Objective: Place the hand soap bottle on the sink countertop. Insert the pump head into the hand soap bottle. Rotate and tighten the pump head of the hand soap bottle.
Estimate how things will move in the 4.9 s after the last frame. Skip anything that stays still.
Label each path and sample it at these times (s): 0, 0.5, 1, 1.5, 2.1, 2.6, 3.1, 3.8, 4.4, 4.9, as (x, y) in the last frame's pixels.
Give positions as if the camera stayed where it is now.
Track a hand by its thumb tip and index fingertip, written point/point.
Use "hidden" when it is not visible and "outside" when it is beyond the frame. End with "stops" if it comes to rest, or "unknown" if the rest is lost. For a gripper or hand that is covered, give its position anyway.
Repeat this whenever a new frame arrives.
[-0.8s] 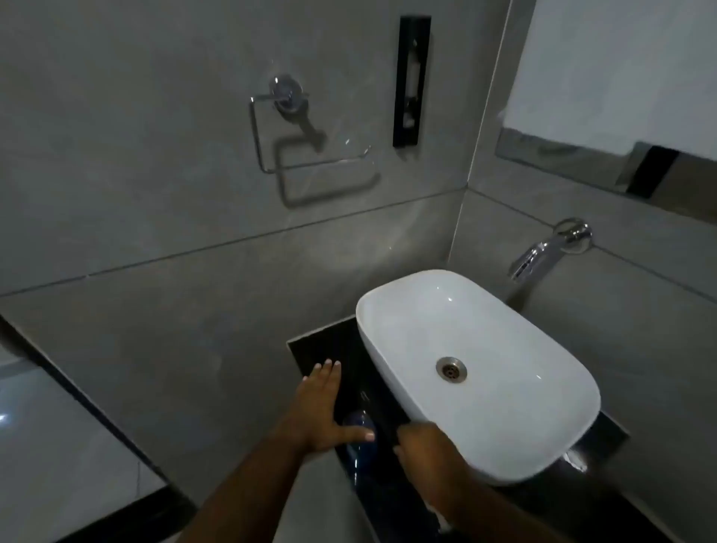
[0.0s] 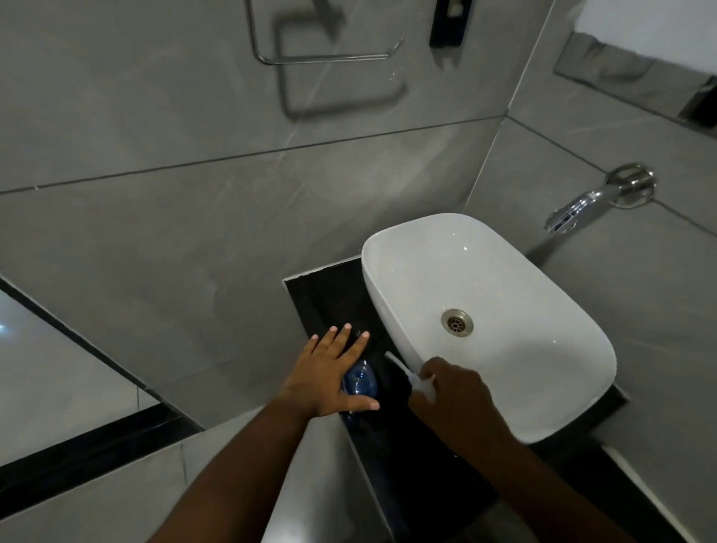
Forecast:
white soap pump head with tube: (420, 384) (389, 371) hidden hidden (363, 368) (364, 371) (358, 367) stops
right hand: (410, 390)/(421, 384) (371, 375)/(374, 357) unknown

